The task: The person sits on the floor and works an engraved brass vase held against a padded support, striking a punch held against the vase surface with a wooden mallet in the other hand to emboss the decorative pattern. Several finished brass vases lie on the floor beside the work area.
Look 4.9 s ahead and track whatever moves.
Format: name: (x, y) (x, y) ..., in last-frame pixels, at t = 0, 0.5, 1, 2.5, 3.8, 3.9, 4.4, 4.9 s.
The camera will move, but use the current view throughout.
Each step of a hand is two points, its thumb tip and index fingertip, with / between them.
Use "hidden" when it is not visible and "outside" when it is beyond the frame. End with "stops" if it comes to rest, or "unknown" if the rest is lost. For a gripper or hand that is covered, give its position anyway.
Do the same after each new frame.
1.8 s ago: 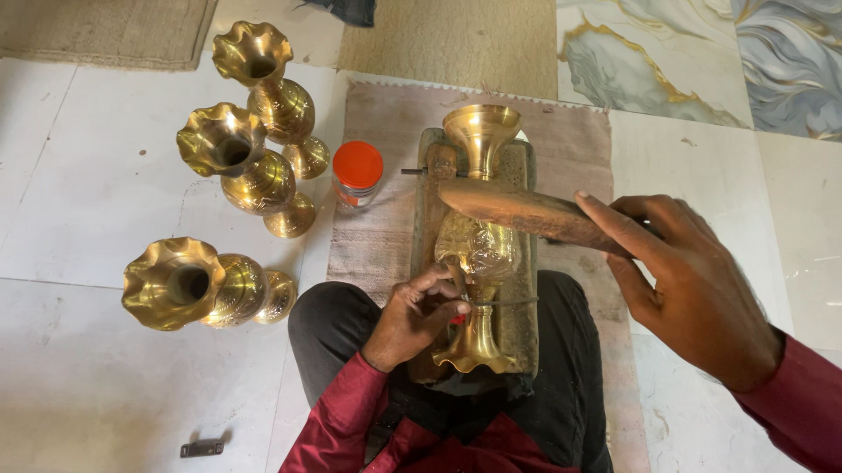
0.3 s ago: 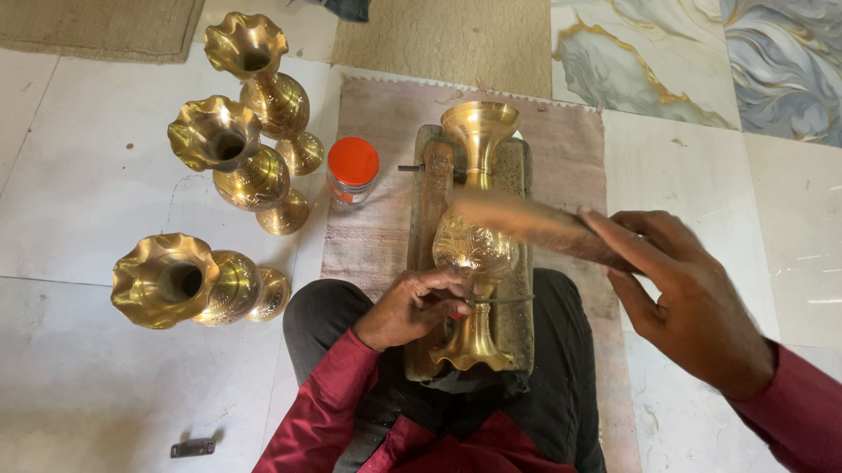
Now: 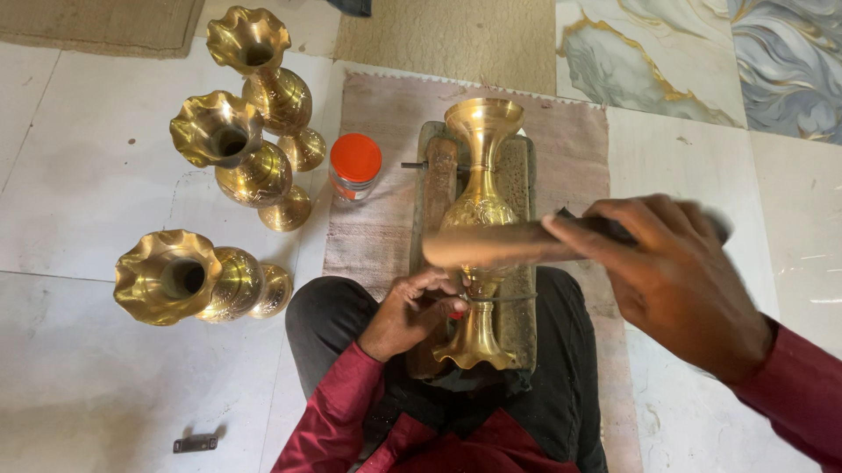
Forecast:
wooden mallet stick: (572, 239) (536, 209) (487, 185) (532, 207) (587, 285) (615, 274) (586, 289) (608, 286)
slim metal engraving punch: (455, 284) (446, 273) (427, 280) (420, 273) (483, 286) stops
left hand: (458, 305)/(459, 279) (458, 300)/(453, 269) (451, 304)/(437, 278) (443, 294)/(427, 270) (474, 310)/(497, 296) (474, 312)/(496, 292) (473, 318)/(493, 286) (468, 314)/(499, 277)
right hand: (609, 264)/(556, 226) (574, 226)/(500, 195) (533, 222)/(471, 166) (566, 234)/(508, 181) (631, 314)/(610, 273) (623, 316)/(635, 256) (615, 326)/(605, 276) (616, 328)/(620, 272)

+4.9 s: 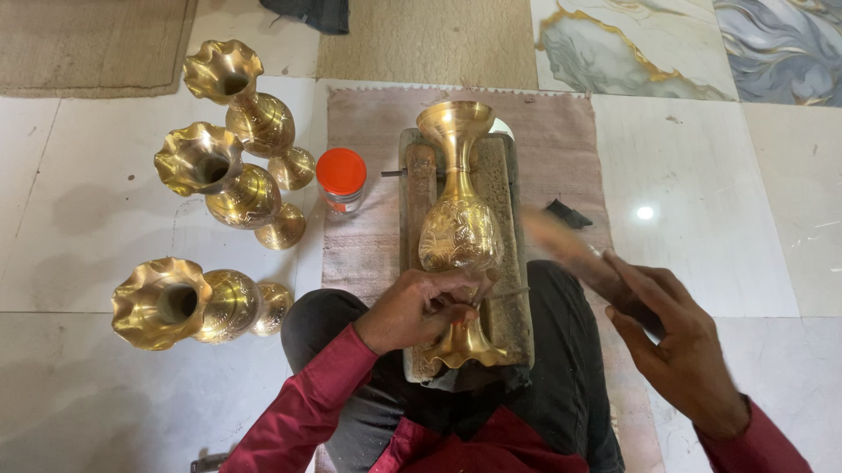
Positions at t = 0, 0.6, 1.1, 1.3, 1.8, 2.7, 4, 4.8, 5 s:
wooden mallet stick: (599, 273) (584, 291) (591, 278) (586, 285) (601, 290) (602, 294) (592, 283) (574, 296) (549, 304)
slim metal engraving punch: (480, 286) (485, 290) (499, 291) (502, 291) (508, 288) (505, 285) (514, 285) (513, 283) (506, 287)
left hand: (463, 314)/(490, 275) (468, 315)/(497, 293) (483, 312)/(509, 282) (477, 311)/(508, 280) (474, 306)/(510, 278) (482, 308)/(504, 274) (495, 304)/(517, 276) (493, 303)/(515, 273) (489, 309)/(505, 274)
right hand: (611, 315)/(609, 258) (620, 323)/(607, 276) (604, 318)/(608, 266) (614, 320)/(610, 277) (616, 327)/(621, 279) (605, 333)/(610, 288) (587, 329)/(599, 282) (585, 340)/(593, 291) (562, 344)/(560, 292)

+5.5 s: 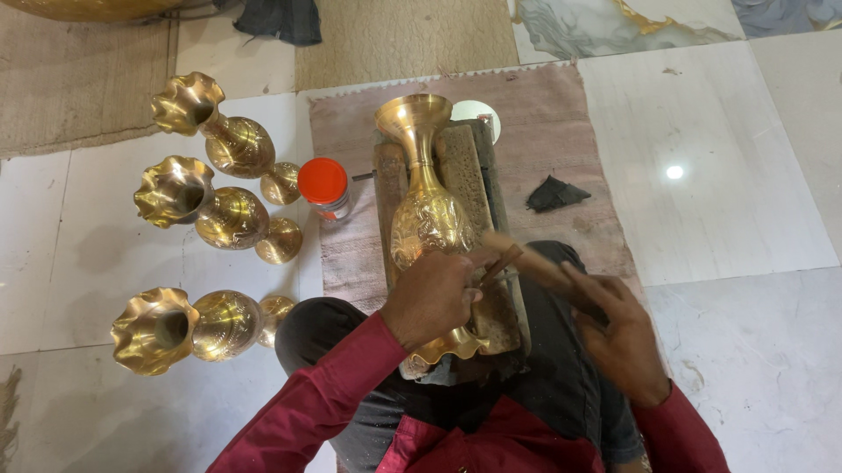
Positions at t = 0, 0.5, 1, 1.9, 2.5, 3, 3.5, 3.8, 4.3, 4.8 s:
wooden mallet stick: (553, 277) (583, 279) (577, 284) (538, 217) (544, 222) (559, 216) (565, 221) (544, 234) (548, 194) (547, 190)
slim metal engraving punch: (495, 269) (505, 273) (509, 267) (445, 270) (470, 263) (472, 262) (473, 265) (466, 266) (452, 264) (459, 260)
left hand: (481, 297)/(492, 265) (486, 301)/(502, 265) (492, 290)/(507, 262) (461, 294)/(459, 252) (467, 289)/(470, 249) (473, 288)/(477, 244) (470, 292)/(479, 249) (465, 294)/(470, 255) (455, 291)/(449, 250) (461, 292)/(453, 244)
right hand: (577, 314)/(568, 265) (592, 321)/(594, 272) (586, 329)/(590, 278) (570, 260)/(561, 198) (567, 260)/(552, 203) (568, 257)/(564, 198) (571, 259)/(570, 201) (571, 271)/(559, 213) (566, 244)/(559, 177) (558, 239)/(548, 182)

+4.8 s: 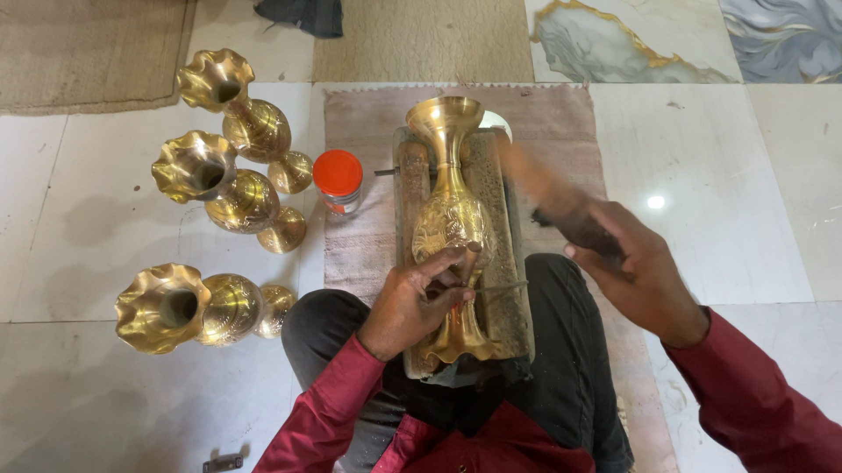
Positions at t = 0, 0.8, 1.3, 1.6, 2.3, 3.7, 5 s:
wooden mallet stick: (566, 204) (581, 187) (537, 227) (552, 194) (534, 211) (545, 224) (601, 239)
slim metal engraving punch: (470, 264) (474, 268) (445, 271) (447, 269) (452, 272) (442, 268) (481, 282)
left hand: (469, 296)/(465, 249) (472, 297)/(479, 249) (452, 297)/(446, 256) (450, 296)/(446, 259) (450, 297)/(452, 255) (451, 293)/(441, 254) (472, 308)/(488, 268)
right hand: (571, 252)/(568, 196) (576, 253)/(579, 195) (577, 260)/(552, 205) (577, 241)/(565, 173) (582, 236)/(542, 191) (580, 266)/(565, 204) (607, 284)/(611, 241)

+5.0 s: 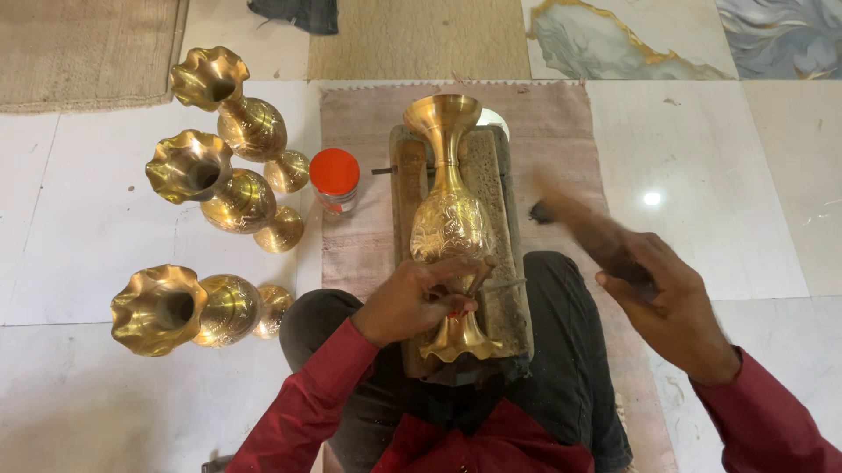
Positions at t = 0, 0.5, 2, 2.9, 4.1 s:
wooden mallet stick: (599, 236) (581, 247) (553, 268) (602, 269) (589, 274)
slim metal engraving punch: (479, 280) (479, 282) (498, 277) (499, 278) (503, 280)
left hand: (470, 306)/(487, 266) (472, 311)/(487, 270) (487, 306)/(501, 261) (488, 301)/(505, 263) (482, 307)/(504, 267)
right hand: (604, 281)/(609, 238) (608, 280)/(596, 225) (583, 302)/(569, 253) (601, 303)/(607, 251) (608, 306)/(605, 260)

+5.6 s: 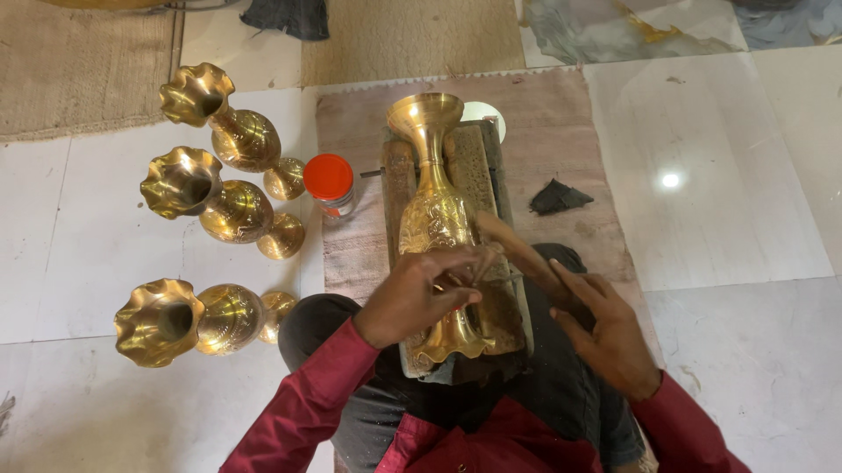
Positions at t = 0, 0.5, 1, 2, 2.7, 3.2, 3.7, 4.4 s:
wooden mallet stick: (539, 269) (487, 356) (466, 366) (547, 277) (580, 276) (595, 278) (596, 280) (609, 274)
slim metal engraving punch: (482, 268) (392, 256) (394, 271) (488, 277) (492, 279) stops
left hand: (479, 297)/(495, 252) (422, 275)/(398, 245) (425, 280)/(395, 258) (475, 304)/(491, 262) (471, 301)/(499, 266) (478, 302)/(497, 268) (477, 305)/(502, 266) (470, 305)/(498, 271)
right hand: (553, 316)/(555, 263) (494, 367)/(494, 332) (492, 354)/(489, 337) (570, 321)/(573, 265) (604, 313)/(597, 261) (608, 314)/(608, 261) stops

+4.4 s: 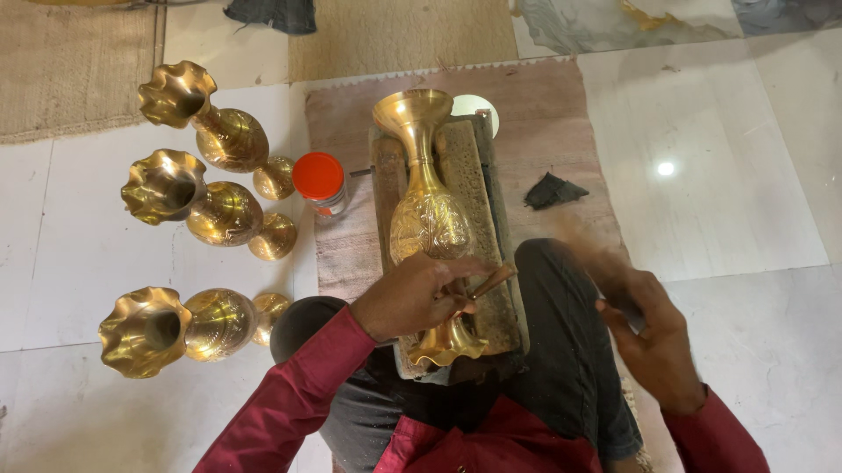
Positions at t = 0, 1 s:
wooden mallet stick: (605, 269) (536, 275)
left hand: (465, 304)/(492, 268) (478, 310)/(507, 278)
right hand: (605, 306)/(607, 260) (557, 319)/(553, 265)

